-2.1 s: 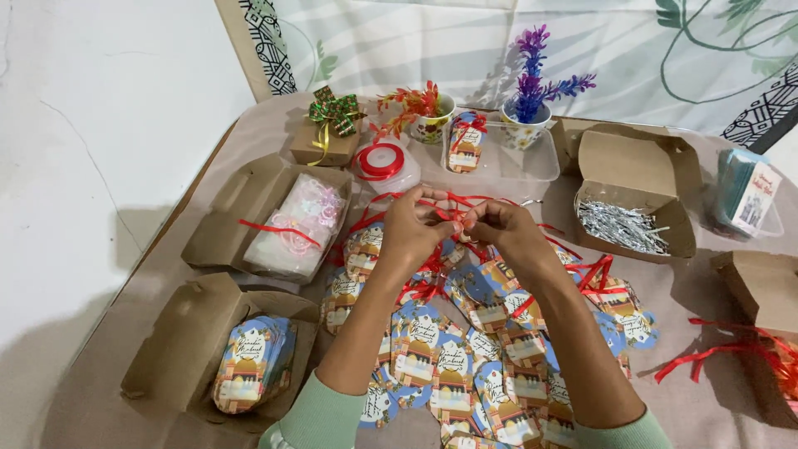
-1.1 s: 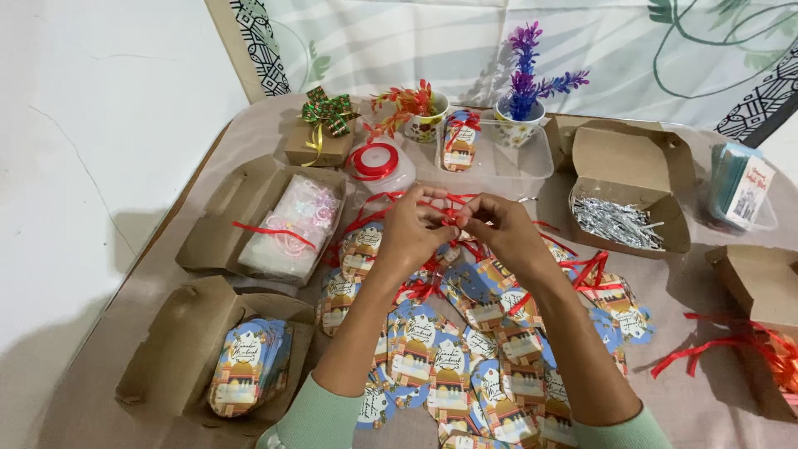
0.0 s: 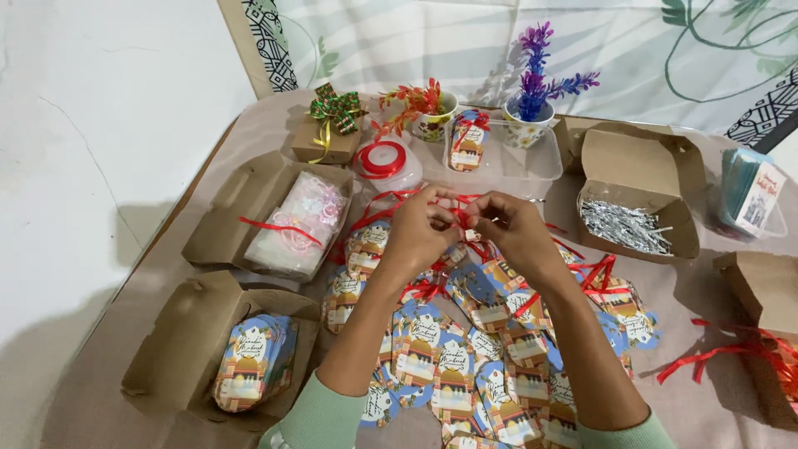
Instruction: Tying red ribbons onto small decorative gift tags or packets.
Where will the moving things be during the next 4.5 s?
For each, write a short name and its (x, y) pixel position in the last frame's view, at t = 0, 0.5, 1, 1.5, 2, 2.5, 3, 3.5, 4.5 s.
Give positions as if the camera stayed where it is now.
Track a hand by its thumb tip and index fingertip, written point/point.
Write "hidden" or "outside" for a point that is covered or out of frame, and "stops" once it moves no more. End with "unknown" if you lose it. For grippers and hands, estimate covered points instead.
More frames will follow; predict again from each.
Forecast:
left hand: (459, 235)/(459, 196) (454, 227)/(454, 193) (458, 227)/(454, 198) (466, 235)/(465, 203) (459, 229)/(456, 194) (458, 229)/(452, 197) (450, 218)/(441, 186) (453, 220)/(440, 192) (446, 218)/(431, 190)
right hand: (470, 223)/(464, 215) (468, 225)/(463, 217) (468, 223)/(466, 221) (464, 228)/(465, 223) (476, 223)/(476, 219) (464, 225)/(460, 214) (461, 231)/(458, 217) (468, 218)/(466, 220) (546, 215)/(546, 211)

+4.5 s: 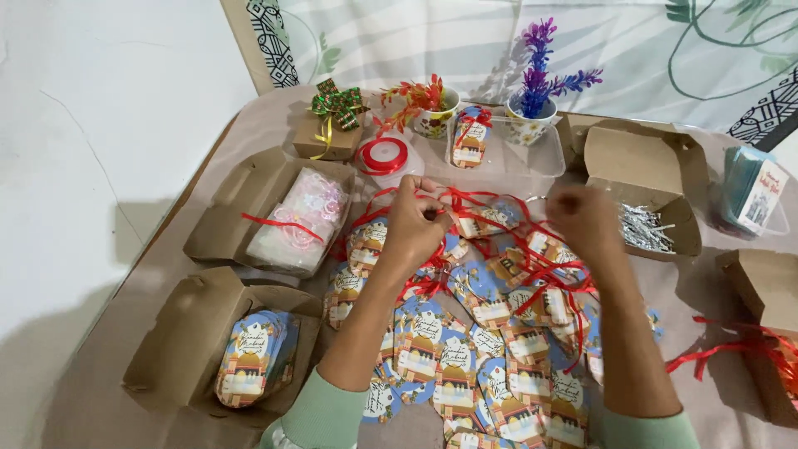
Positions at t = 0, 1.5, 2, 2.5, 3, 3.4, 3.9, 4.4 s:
cardboard box of silver twist ties: (641, 196) (634, 192) (653, 195) (619, 188) stops
left hand: (448, 215)/(433, 187) (457, 226)/(460, 200) (457, 225)/(460, 200) (455, 224)/(459, 199) (455, 226)/(459, 201) (457, 227)/(459, 200) (464, 227)/(459, 208) (462, 225)/(459, 208)
right hand: (548, 213)/(548, 208) (558, 225)/(577, 223) (594, 215)/(597, 217) (555, 226)/(559, 218) (598, 214)/(601, 210) (602, 220)/(599, 214) (602, 198)/(610, 193) (620, 205)/(610, 198)

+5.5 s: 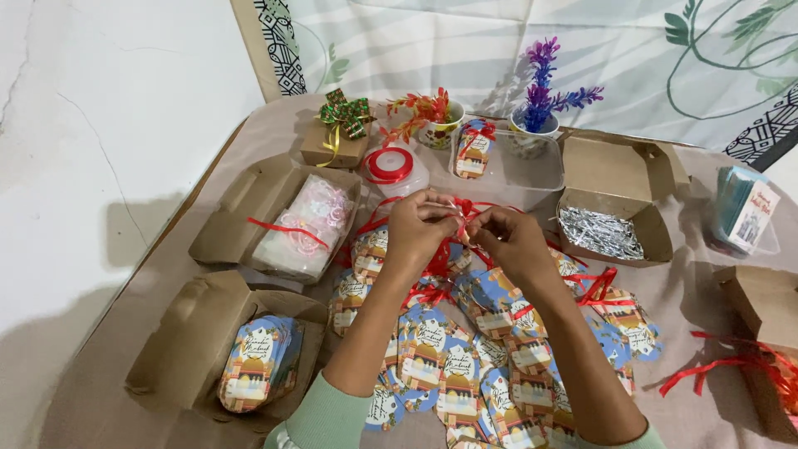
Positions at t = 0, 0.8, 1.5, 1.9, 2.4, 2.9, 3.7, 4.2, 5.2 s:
red ribbon bow: (464, 210) (469, 212) (477, 223) (480, 220) (481, 220) (478, 214) stops
silver twist tie: (449, 208) (453, 211) (473, 217) (474, 211) (476, 208) (478, 208) (485, 212) (489, 209) (476, 206)
left hand: (458, 222)/(454, 200) (461, 221)/(456, 202) (476, 229)/(467, 211) (473, 228)/(465, 203) (470, 225)/(467, 202) (474, 225)/(468, 205) (482, 229)/(476, 201) (484, 229)/(474, 199) (473, 221)/(463, 198)
right hand: (471, 234)/(467, 232) (471, 233)/(469, 230) (481, 237)/(477, 228) (488, 225)/(490, 203) (477, 229)/(475, 221) (476, 218)/(473, 214) (482, 216)/(482, 213) (484, 213)/(485, 214) (480, 223)/(479, 208)

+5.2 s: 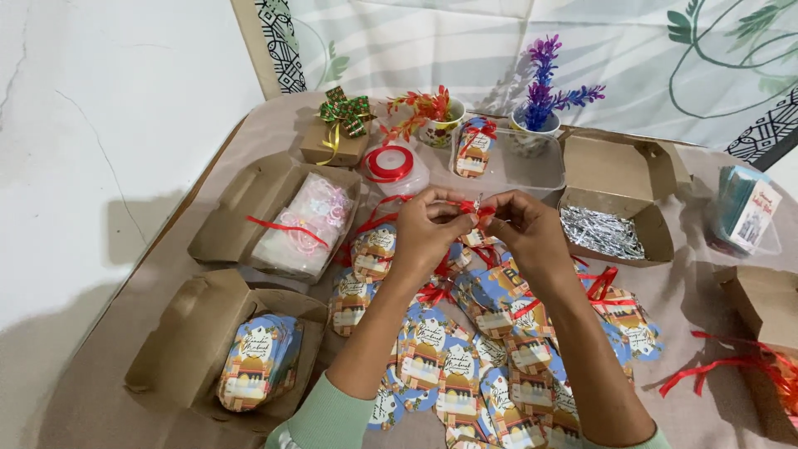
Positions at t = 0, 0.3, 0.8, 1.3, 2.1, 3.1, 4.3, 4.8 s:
left hand: (473, 221)/(463, 197) (475, 221)/(463, 200) (475, 214)/(462, 199) (470, 214)/(455, 202) (482, 222)/(465, 206) (488, 228)/(479, 203) (481, 227)/(469, 203) (482, 225)/(469, 204)

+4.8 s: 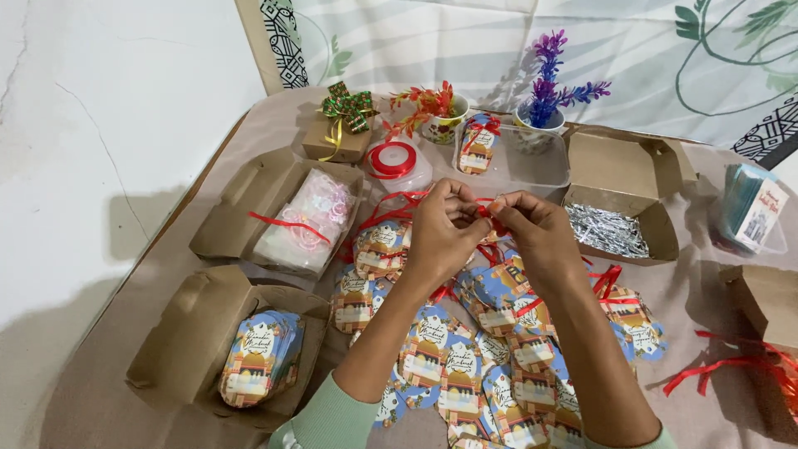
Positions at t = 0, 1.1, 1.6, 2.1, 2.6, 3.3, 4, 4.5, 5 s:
red ribbon bow: (487, 212) (497, 210) (492, 212) (491, 211) (492, 211) (499, 214) (482, 217) (480, 227) (485, 228)
blue and tan printed gift tag: hidden hidden hidden hidden (503, 270) (490, 245) (460, 202) (477, 204) (481, 204)
left hand: (486, 222)/(472, 200) (475, 285)/(474, 269) (472, 302)/(468, 267) (490, 301)/(475, 265) (486, 295)/(489, 261) (476, 239)/(486, 219) (449, 199)/(454, 186) (473, 210)/(476, 194) (477, 211)/(484, 197)

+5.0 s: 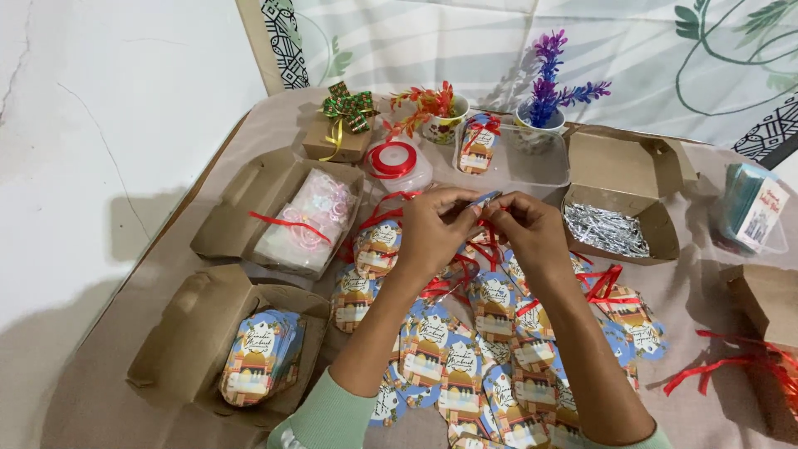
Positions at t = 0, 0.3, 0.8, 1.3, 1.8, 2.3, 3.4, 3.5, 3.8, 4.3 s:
red ribbon bow: (486, 227) (487, 228) (487, 228) (491, 233) (488, 233) (491, 234) (496, 231) (497, 228) (499, 227) (496, 211)
blue and tan printed gift tag: (483, 203) (486, 205) (486, 207) (476, 222) (475, 225) (478, 229) (479, 220) (482, 212) (484, 212) (487, 203)
right hand: (491, 210)/(484, 210) (492, 212)/(483, 209) (490, 216)/(481, 214) (487, 211)/(478, 214) (480, 218)/(469, 215) (486, 210)/(477, 214) (490, 208)/(483, 212) (486, 210)/(478, 212) (487, 206)/(480, 210) (494, 208)/(486, 207)

